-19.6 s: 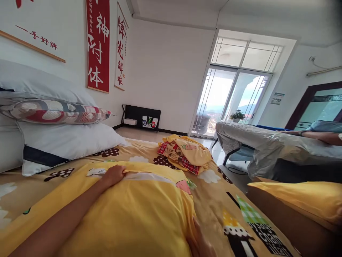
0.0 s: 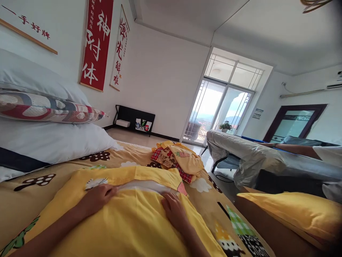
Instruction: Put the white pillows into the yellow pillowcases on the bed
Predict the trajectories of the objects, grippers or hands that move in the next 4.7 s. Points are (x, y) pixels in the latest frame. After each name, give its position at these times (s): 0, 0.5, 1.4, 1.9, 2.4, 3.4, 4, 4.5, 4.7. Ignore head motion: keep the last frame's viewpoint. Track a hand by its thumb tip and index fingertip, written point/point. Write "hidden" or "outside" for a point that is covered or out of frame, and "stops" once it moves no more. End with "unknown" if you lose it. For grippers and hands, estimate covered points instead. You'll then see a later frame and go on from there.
white pillow in yellow pillowcase: (131, 220) (130, 217) (126, 217) (131, 217) (136, 215) (141, 210) (139, 214) (140, 225) (134, 226)
left hand: (119, 188)/(116, 197) (114, 190)/(116, 177) (99, 160)/(99, 161) (106, 174)/(111, 168) (106, 163)/(109, 163) (110, 189)/(118, 181) (144, 191)/(138, 198) (131, 190)/(123, 200) (129, 191)/(119, 203)
right hand: (162, 198)/(159, 198) (168, 194)/(167, 184) (183, 182)/(184, 179) unknown

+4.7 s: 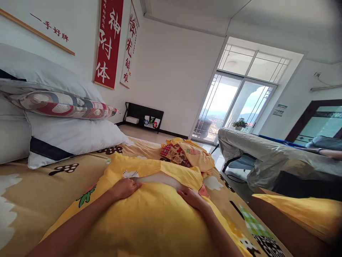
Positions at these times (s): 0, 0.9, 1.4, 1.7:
white pillow in yellow pillowcase: (147, 216) (145, 216) (141, 202) (138, 202)
left hand: (142, 183)/(133, 194) (139, 186)/(133, 193) (125, 168)/(129, 167) (123, 168)/(129, 166)
right hand: (179, 187)/(183, 197) (162, 185)/(165, 196) (167, 177)/(167, 182) (154, 181)/(153, 186)

